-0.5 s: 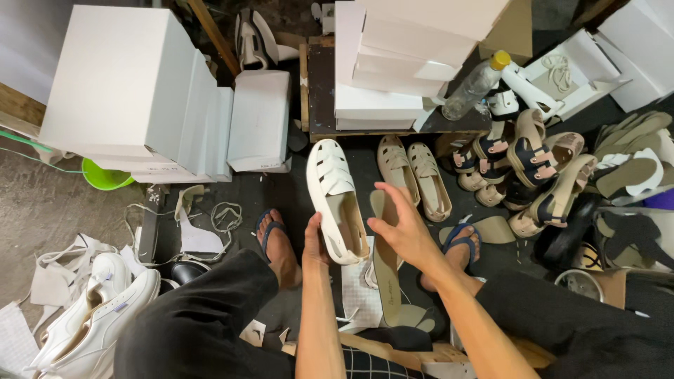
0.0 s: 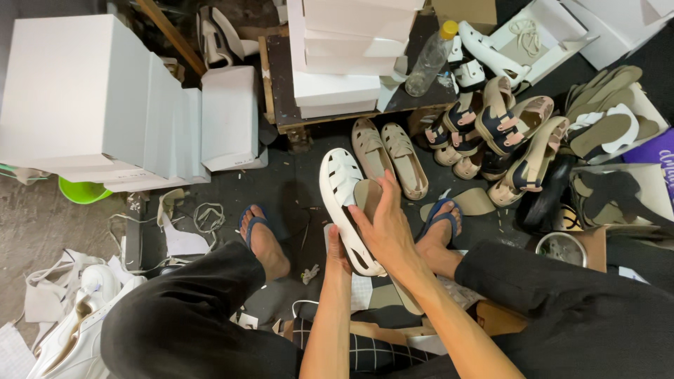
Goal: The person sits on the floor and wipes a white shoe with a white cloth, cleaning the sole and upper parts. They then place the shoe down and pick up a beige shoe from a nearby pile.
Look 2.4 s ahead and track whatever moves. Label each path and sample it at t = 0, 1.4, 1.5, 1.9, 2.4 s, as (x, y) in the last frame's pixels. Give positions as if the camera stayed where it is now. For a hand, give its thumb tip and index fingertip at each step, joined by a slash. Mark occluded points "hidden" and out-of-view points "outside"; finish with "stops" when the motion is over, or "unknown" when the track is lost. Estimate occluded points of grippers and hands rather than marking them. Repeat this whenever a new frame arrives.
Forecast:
white cut-out shoe: (345, 208) (351, 205) (355, 204) (366, 208) (377, 212)
olive-tan insole: (391, 253) (407, 270) (398, 267) (384, 244) (385, 231)
left hand: (336, 227)/(359, 217) (342, 240)/(366, 224) (335, 243)/(382, 194) (340, 239)/(387, 221) (353, 222)/(386, 223)
right hand: (352, 211)/(379, 186) (410, 298)/(406, 275) (399, 293)/(394, 275) (375, 265)/(391, 240) (376, 259)/(388, 239)

